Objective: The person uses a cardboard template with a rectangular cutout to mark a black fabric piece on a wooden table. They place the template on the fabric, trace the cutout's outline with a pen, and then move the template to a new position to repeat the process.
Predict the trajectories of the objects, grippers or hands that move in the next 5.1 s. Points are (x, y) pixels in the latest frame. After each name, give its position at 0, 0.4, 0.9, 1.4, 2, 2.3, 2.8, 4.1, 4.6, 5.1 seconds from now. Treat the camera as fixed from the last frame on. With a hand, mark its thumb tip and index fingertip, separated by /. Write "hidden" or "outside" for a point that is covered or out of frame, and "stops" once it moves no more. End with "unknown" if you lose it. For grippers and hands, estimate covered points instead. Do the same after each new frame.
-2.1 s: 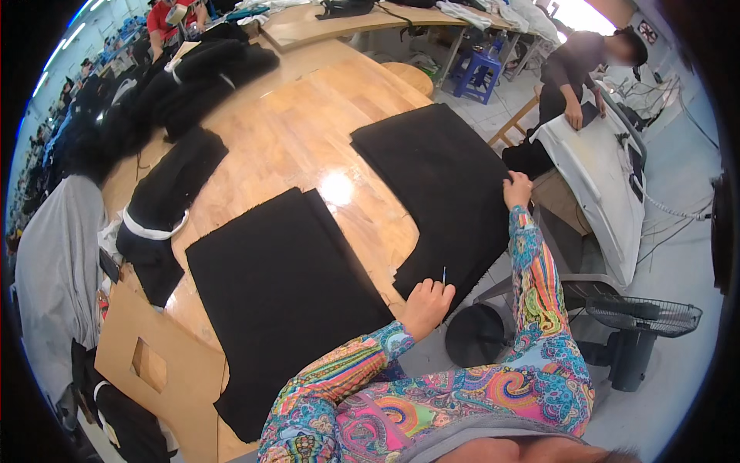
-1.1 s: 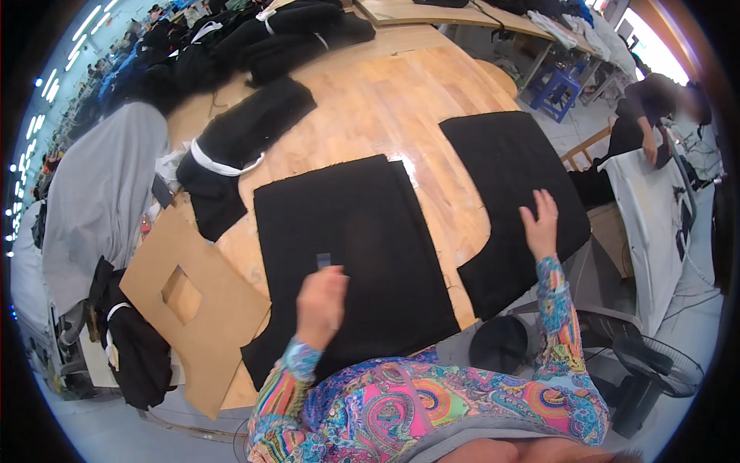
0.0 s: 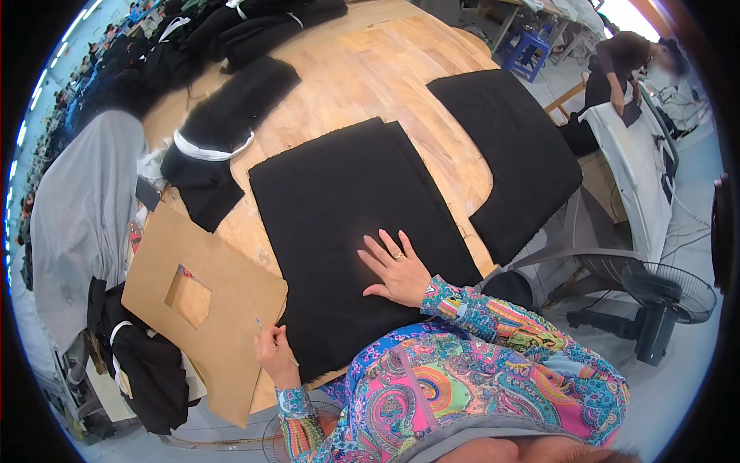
cardboard template with cutout: (215, 317) (215, 317) (214, 314) (217, 315) (222, 308) (196, 310) (210, 278) (361, 259) (366, 254) (367, 251)
thin marking pen: (264, 328) (183, 354) hidden hidden hidden (114, 361) hidden hidden (359, 131) (359, 138)
left hand: (281, 330)/(277, 333) (200, 340)/(186, 345) (189, 328)/(176, 336) (187, 329)/(172, 336) (166, 337)/(160, 341) (124, 346)/(122, 352) (82, 338)/(79, 341) (325, 170)/(322, 160) (367, 139)/(365, 133) (367, 137)/(366, 130)
right hand: (365, 294)/(364, 253) (397, 310)/(399, 268) (411, 304)/(423, 262) (366, 210)/(383, 177) (385, 400)/(360, 404) (439, 412)/(453, 418) (498, 337)/(493, 330) (439, 255)/(432, 235) stops

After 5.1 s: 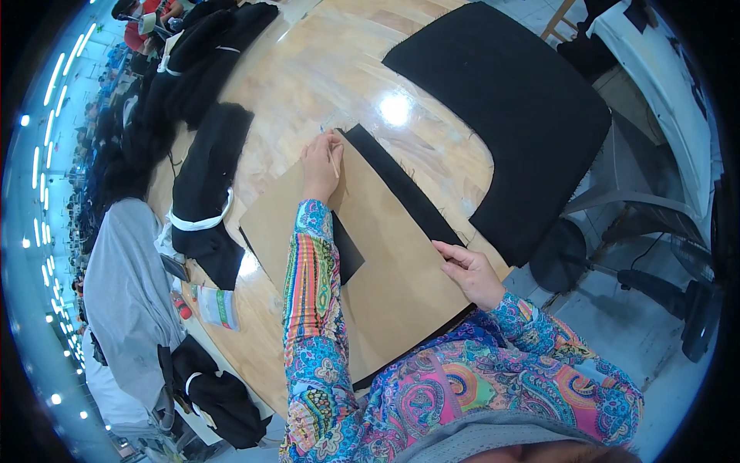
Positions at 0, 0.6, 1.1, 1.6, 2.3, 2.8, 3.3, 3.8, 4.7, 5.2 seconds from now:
cardboard template with cutout: (367, 279) (379, 279) (383, 284) (384, 283) (369, 285) (366, 283) (358, 288) (356, 289) (341, 294) (341, 294)
thin marking pen: (331, 153) (325, 154) (325, 153) (327, 152) (327, 152) (336, 149) (336, 143) (311, 152) (322, 216) (319, 215)
left hand: (339, 147)/(335, 141) (336, 146)/(333, 142) (336, 145)/(333, 142) (337, 144)/(333, 141) (344, 145)/(338, 137) (348, 146)/(338, 138) (349, 144)/(340, 136) (321, 145)/(315, 138) (336, 209)/(334, 207) (334, 210)/(333, 208)
right hand: (440, 266)/(432, 242) (462, 296)/(462, 301) (468, 287)/(469, 295) (469, 285)/(471, 293) (424, 276)/(420, 259) unknown

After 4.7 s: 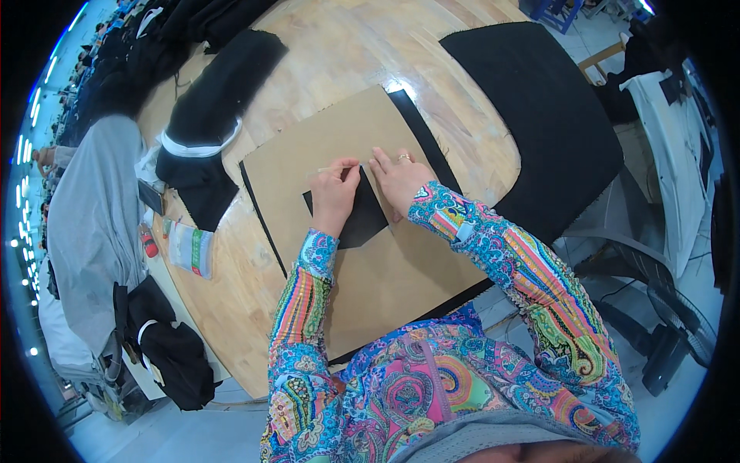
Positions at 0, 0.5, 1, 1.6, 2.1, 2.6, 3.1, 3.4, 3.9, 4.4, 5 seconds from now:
thin marking pen: (338, 170) (335, 168) (272, 197) (281, 204) (283, 205) (283, 206) (286, 208) (308, 242) (313, 260) (331, 259) (306, 262)
left hand: (355, 166)/(352, 164) (353, 167)/(350, 165) (296, 186)/(295, 184) (299, 195)/(297, 194) (301, 194)/(299, 193) (300, 195)/(299, 195) (303, 201)/(299, 201) (316, 236)/(313, 234) (324, 256)/(321, 252) (351, 250)/(349, 247) (324, 251)/(321, 252)
right hand: (393, 190)/(375, 160) (402, 216)/(377, 159) (400, 216)/(377, 159) (403, 211)/(377, 161) stops

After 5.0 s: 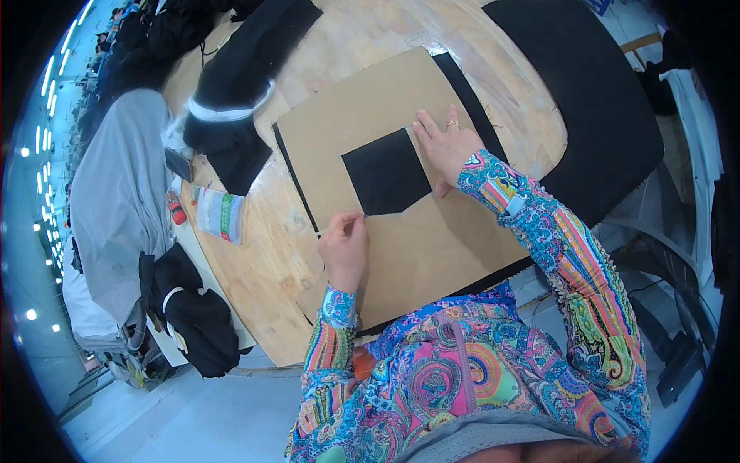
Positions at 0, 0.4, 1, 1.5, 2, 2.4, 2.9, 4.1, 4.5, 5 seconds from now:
thin marking pen: (342, 228) (343, 228) (342, 228) (407, 207) (410, 206) (386, 221) (387, 220) (388, 144) (401, 164) (422, 215)
left hand: (361, 218)/(358, 218) (359, 219)/(357, 218) (354, 218)/(352, 216) (417, 203)/(415, 198) (420, 201)/(418, 197) (397, 217)/(395, 214) (397, 216)/(395, 213) (398, 138)/(394, 137) (409, 153)/(407, 153) (428, 206)/(427, 202)

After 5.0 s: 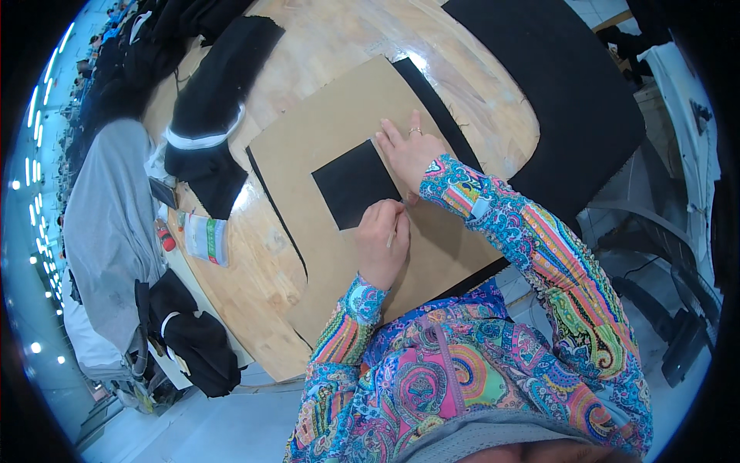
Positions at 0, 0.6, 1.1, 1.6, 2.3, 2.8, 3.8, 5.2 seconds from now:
cardboard template with cutout: (353, 237) (353, 237) (353, 237) (353, 237) (353, 237) (390, 222) (309, 231) (244, 277)
thin marking pen: (395, 225) (354, 155) (376, 191) (344, 156) (316, 237) (301, 285) hidden (367, 303)
black fabric piece: (357, 185) (357, 185) (357, 185) (357, 185) (357, 185) (357, 185) (357, 185) (374, 194)
left hand: (401, 214)/(399, 211) (362, 147)/(359, 147) (384, 184)/(383, 183) (357, 147)/(354, 146) (341, 167)/(338, 166) (299, 265)/(299, 260) (230, 325)/(228, 334) (384, 323)/(378, 318)
right hand: (418, 197)/(383, 132) (421, 199)/(386, 133) (420, 199)/(384, 133) (421, 197)/(385, 132) (421, 200)/(384, 133) (423, 180)/(421, 123) (443, 163)/(432, 136) (495, 224)/(498, 212)

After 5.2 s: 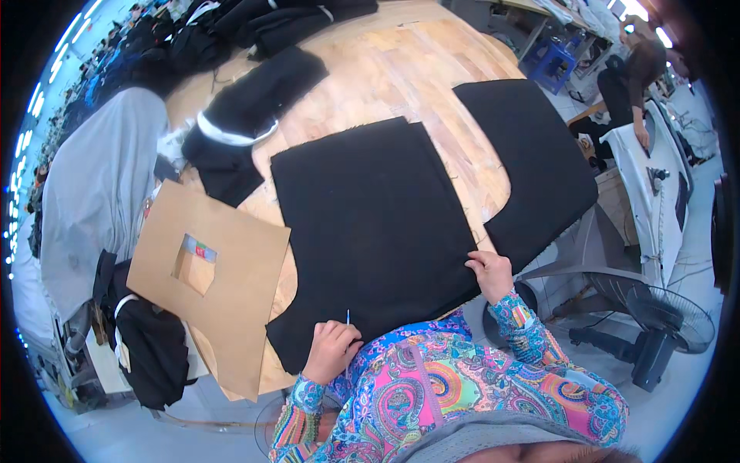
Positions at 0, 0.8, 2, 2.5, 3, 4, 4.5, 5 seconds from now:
thin marking pen: (348, 323) (337, 322) hidden (362, 24) (499, 169) (291, 294) (277, 334) (280, 334)
black fabric piece: (364, 231) (371, 227) (536, 249) (500, 33) (523, 121) (538, 165) stops
left hand: (361, 345)/(358, 338) (345, 335)/(342, 334) (223, 314)/(216, 303) (389, 10)/(382, 14) (499, 190)/(504, 189) (305, 285)/(298, 283) (285, 321)/(274, 319) (284, 320)/(275, 319)
right hand: (470, 263)/(472, 253) (420, 306)/(420, 284) (624, 237)/(625, 230) (579, 15)/(572, 8) (591, 145)/(585, 134) (477, 240)/(483, 208) (393, 304)/(400, 262) (405, 299)/(415, 260)

